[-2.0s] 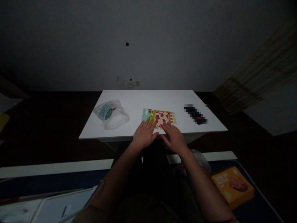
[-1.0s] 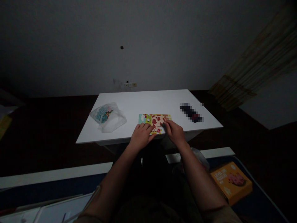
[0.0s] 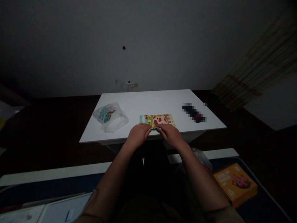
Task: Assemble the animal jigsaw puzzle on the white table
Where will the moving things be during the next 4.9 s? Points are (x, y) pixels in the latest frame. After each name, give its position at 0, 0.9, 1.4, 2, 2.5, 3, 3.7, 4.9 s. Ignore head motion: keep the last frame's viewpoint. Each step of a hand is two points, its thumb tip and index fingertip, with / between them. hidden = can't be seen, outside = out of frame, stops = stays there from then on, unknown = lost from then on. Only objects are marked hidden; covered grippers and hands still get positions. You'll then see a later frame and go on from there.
giraffe jigsaw puzzle: (157, 121) (156, 122) (156, 123) (157, 122) (157, 121) (157, 121) (156, 120) (152, 117)
handful of giraffe puzzle pieces: hidden (143, 133) (143, 133) (146, 135) (142, 125) (144, 122) (144, 123) (145, 124)
left hand: (151, 131)/(153, 127) (136, 135)/(143, 130) (138, 132)/(143, 130) (145, 139)/(148, 132) (141, 126)/(144, 125) (144, 127)/(149, 122) (144, 126)/(148, 122) (142, 122)/(146, 125)
right hand: (160, 130)/(155, 126) (153, 132)/(143, 129) (157, 132)/(149, 127) (160, 131)/(152, 125) (163, 129)/(158, 123) (164, 130)/(159, 125) (167, 126)/(160, 124) (146, 126)/(147, 117)

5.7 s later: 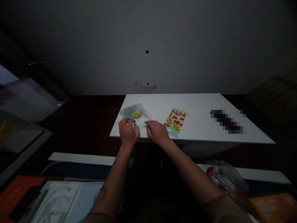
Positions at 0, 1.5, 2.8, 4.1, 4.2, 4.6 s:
giraffe jigsaw puzzle: (176, 121) (176, 126) (174, 129) (174, 131) (174, 131) (176, 125)
left hand: (134, 126)/(135, 122) (176, 139)/(177, 134) (170, 139)/(176, 134) (168, 139)/(176, 132) (168, 140)/(176, 133) (167, 127)/(168, 126)
right hand: (149, 128)/(145, 123) (187, 139)/(180, 133) (185, 142)/(179, 133) (184, 141)/(178, 132) (184, 141)/(178, 133) (186, 126)/(182, 121)

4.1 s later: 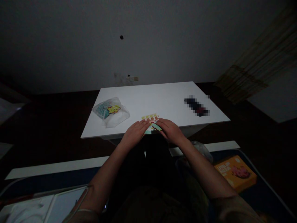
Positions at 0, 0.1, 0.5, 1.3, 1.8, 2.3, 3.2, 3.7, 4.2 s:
giraffe jigsaw puzzle: (151, 123) (151, 123) (152, 116) (150, 124) (151, 128) (143, 125) (109, 115) hidden hidden
translucent bag with teal puzzle pieces: (111, 112) (111, 112) (111, 112) (111, 112) (111, 112) (111, 112) (105, 110) (104, 110) (117, 111)
left hand: (146, 132)/(152, 124) (145, 132)/(152, 124) (142, 120)/(145, 119) (142, 129)/(148, 120) (143, 133)/(148, 127) (136, 124)/(137, 119) (99, 119)/(103, 116) (93, 114)/(100, 111) (107, 101)/(109, 102)
right hand: (160, 131)/(154, 124) (161, 131)/(155, 125) (161, 116)/(157, 113) (159, 129)/(152, 122) (160, 131)/(154, 128) (153, 132)/(148, 127) (109, 112)/(109, 113) (101, 109)/(108, 109) (121, 104)/(118, 104)

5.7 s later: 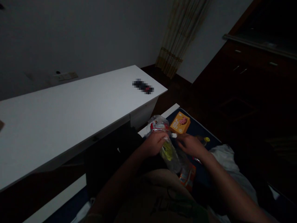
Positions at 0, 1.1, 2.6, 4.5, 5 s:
clear plastic bag for green-backed pieces: (170, 153) (99, 97) (109, 74) hidden hidden
pile of colorful green-backed puzzle pieces: (168, 151) (105, 92) (109, 97) (106, 101) (104, 100)
left hand: (166, 139)/(169, 142) (81, 103)/(82, 96) (110, 104)/(101, 96) (101, 114)/(96, 104) (77, 118)/(73, 106)

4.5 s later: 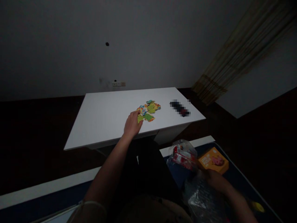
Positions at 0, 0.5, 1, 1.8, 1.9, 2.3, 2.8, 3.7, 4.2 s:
pile of colorful green-backed puzzle pieces: (148, 111) (148, 110) (147, 109) (146, 110) (146, 110) (150, 111) (152, 110) (140, 110) (146, 111)
left hand: (141, 120)/(140, 111) (126, 117)/(127, 108) (131, 126)/(126, 110) (138, 120)/(137, 113) (142, 119)/(142, 115) (142, 120)/(143, 111) (124, 112)/(129, 109) (127, 122)/(124, 115) (127, 122)/(126, 115)

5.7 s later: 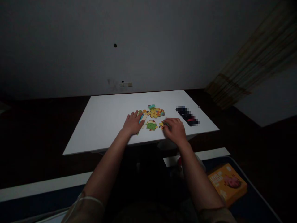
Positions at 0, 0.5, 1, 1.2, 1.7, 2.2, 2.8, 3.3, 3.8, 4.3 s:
pile of colorful green-backed puzzle pieces: (152, 116) (148, 118) (150, 117) (151, 118) (151, 117) (153, 116) (156, 117) (154, 117) (154, 116) (161, 114)
left hand: (145, 121)/(143, 113) (133, 121)/(131, 115) (139, 127)/(138, 118) (140, 127)/(139, 120) (141, 130)/(137, 118) (156, 127)/(150, 115) (154, 110)/(157, 107) (149, 119)/(151, 113) (154, 120)/(149, 110) (157, 112)/(154, 107)
right hand: (165, 126)/(163, 122) (154, 126)/(157, 121) (164, 121)/(167, 120) (168, 121)/(170, 121) (156, 127)/(152, 126) (164, 114)/(161, 110) (169, 115)/(164, 109) (166, 114)/(161, 111) (159, 115)/(158, 109) (171, 123)/(170, 117)

